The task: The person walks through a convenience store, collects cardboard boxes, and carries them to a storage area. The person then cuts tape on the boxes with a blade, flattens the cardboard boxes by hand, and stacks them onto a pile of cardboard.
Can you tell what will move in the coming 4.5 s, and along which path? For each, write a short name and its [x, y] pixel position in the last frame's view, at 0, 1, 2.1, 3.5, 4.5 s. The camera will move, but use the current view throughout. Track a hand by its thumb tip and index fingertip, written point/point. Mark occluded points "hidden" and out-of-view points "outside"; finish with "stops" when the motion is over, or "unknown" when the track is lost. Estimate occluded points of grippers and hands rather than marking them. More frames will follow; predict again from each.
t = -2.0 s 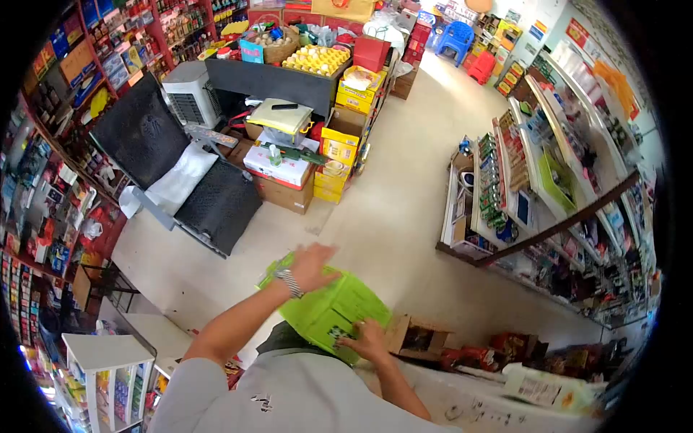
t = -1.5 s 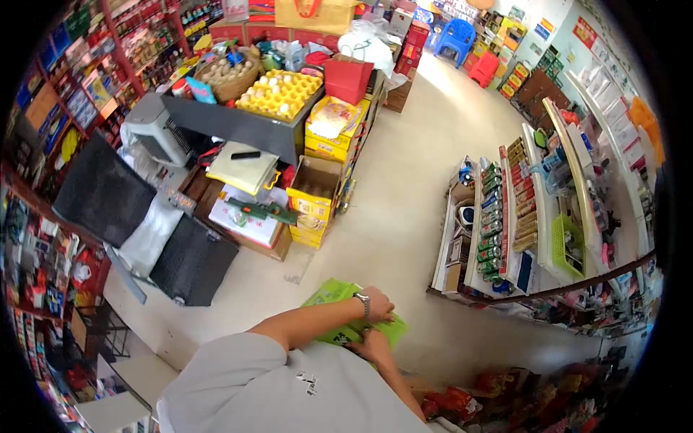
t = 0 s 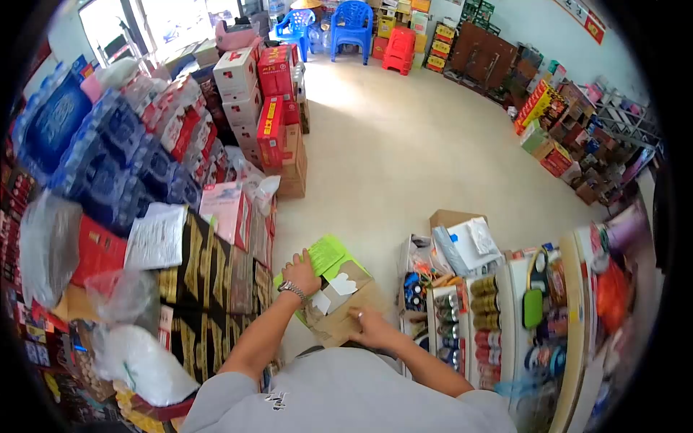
lime green cardboard box: [338, 290] [421, 103] [508, 109] [569, 130] [605, 163]
left hand: [316, 278]/[303, 250] [396, 115]/[388, 96] [494, 102]/[492, 98] [573, 130]/[575, 133] [601, 158]/[600, 159]
right hand: [350, 334]/[350, 314] [422, 105]/[421, 101] [500, 107]/[500, 106] [581, 151]/[581, 152] [603, 176]/[604, 179]

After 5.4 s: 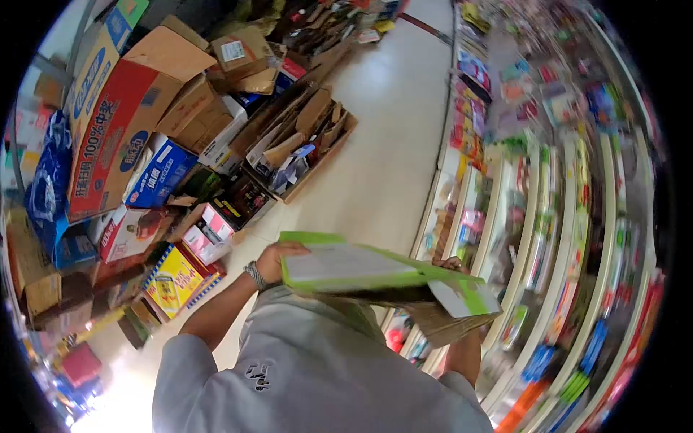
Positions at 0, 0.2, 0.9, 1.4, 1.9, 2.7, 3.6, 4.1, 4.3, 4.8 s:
lime green cardboard box: [379, 281] [369, 223] [356, 130] [314, 175] [323, 149] [330, 172] [311, 147] stops
left hand: [299, 269]/[307, 258] [300, 214]/[301, 199] [306, 170]/[301, 164] [262, 202]/[261, 201] [287, 177]/[282, 175] [297, 190]/[295, 195] [271, 180]/[272, 188] [325, 230]/[315, 234] [310, 256]/[300, 259] [315, 204]/[301, 210]
right hand: [454, 270]/[446, 264] [441, 201]/[437, 194] [373, 89]/[369, 87] [334, 132]/[331, 129] [351, 98]/[349, 105] [337, 128]/[336, 127] [339, 109]/[335, 118] [328, 100]/[332, 101] [278, 48]/[279, 48] [263, 44]/[258, 44]

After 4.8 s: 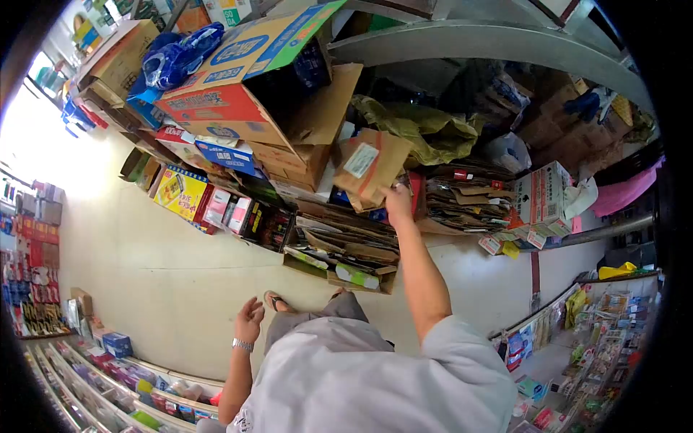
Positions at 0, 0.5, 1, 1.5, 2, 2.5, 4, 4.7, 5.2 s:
small brown box with white label: [371, 166] [322, 259] [298, 247] [320, 256] [330, 261] [328, 270] [305, 273] [350, 178] hidden
left hand: [262, 310]/[255, 299] [286, 262]/[303, 251] [279, 275]/[273, 239] [307, 282]/[296, 238] [310, 284]/[301, 234] [316, 289]/[304, 244] [272, 287]/[256, 253] [236, 375]/[233, 376] [142, 345]/[144, 346]
right hand: [380, 185]/[380, 179] [369, 299]/[354, 287] [361, 276]/[356, 264] [344, 279]/[346, 230] [357, 281]/[364, 242] [393, 265]/[397, 238] [332, 287]/[342, 258] [335, 211]/[344, 215] [187, 256]/[193, 252]

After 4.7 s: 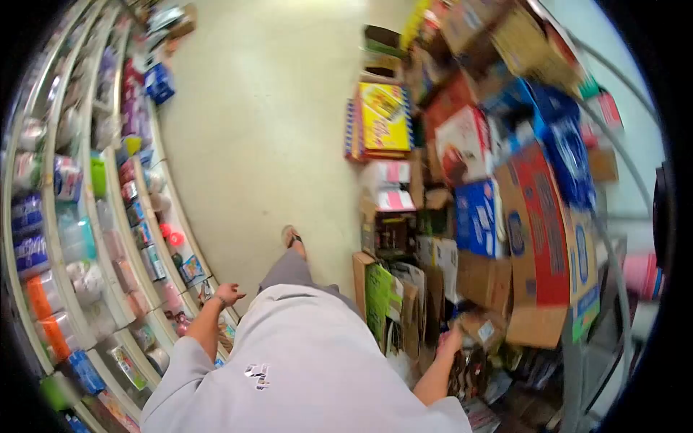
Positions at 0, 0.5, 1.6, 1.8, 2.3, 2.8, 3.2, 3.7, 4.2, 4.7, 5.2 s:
left hand: [245, 294]/[236, 284] [205, 164]/[201, 162] [174, 18]/[172, 23] [174, 9]/[172, 13] [192, 17]/[192, 23] outside outside outside [127, 8]/[127, 10] [107, 27]/[107, 30] [77, 50]/[76, 53]
right hand: [455, 325]/[451, 330] [353, 185]/[357, 189] [306, 23]/[309, 23] [302, 14]/[305, 15] outside outside outside outside outside [99, 16]/[100, 17] [83, 28]/[84, 29]

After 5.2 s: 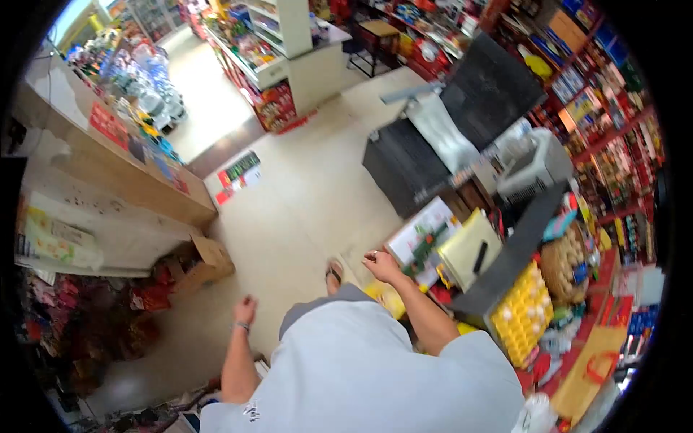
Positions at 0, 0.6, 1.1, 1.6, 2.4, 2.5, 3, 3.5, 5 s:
yellow utility knife: hidden hidden outside outside [265, 37] [261, 55] [275, 181] [321, 352] outside
left hand: [253, 301]/[249, 297] [262, 208]/[258, 212] [269, 80]/[265, 85] [286, 104]/[282, 113] [273, 40]/[269, 43] [271, 57]/[267, 60] [290, 177]/[292, 181] [336, 352]/[339, 348] outside
right hand: [363, 262]/[366, 257] [320, 97]/[322, 99] outside/[321, 0] outside [269, 39]/[261, 39] [265, 57]/[257, 59] [274, 181]/[273, 195] [309, 356]/[325, 355] outside

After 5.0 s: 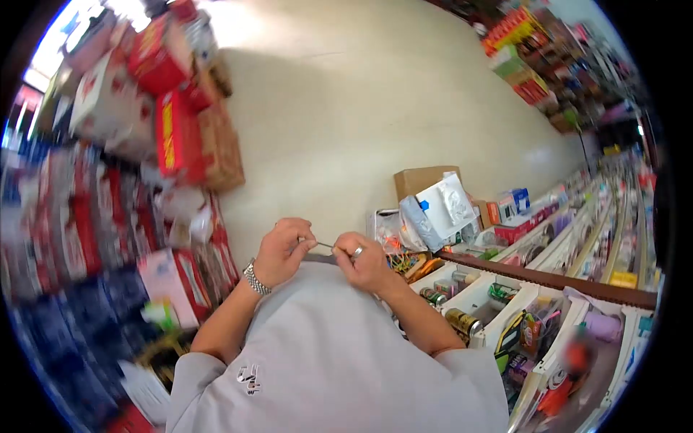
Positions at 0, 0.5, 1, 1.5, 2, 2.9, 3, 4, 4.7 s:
yellow utility knife: [328, 246] [440, 83] [489, 44] [533, 54] [556, 65] [586, 96] [587, 99] [602, 125] [602, 133]
left hand: [311, 241]/[309, 238] [434, 79]/[433, 75] [482, 40]/[482, 38] [530, 52]/[529, 51] [553, 62]/[553, 61] [585, 94]/[584, 94] [586, 97]/[585, 96] [597, 119]/[596, 118] [581, 92]/[579, 92]
right hand: [338, 250]/[343, 249] [442, 94]/[446, 94] [490, 50]/[491, 50] [534, 57]/[534, 58] [556, 67]/[557, 69] [586, 98]/[586, 99] [587, 100]/[586, 101] [603, 126]/[602, 126] [603, 134]/[602, 134]

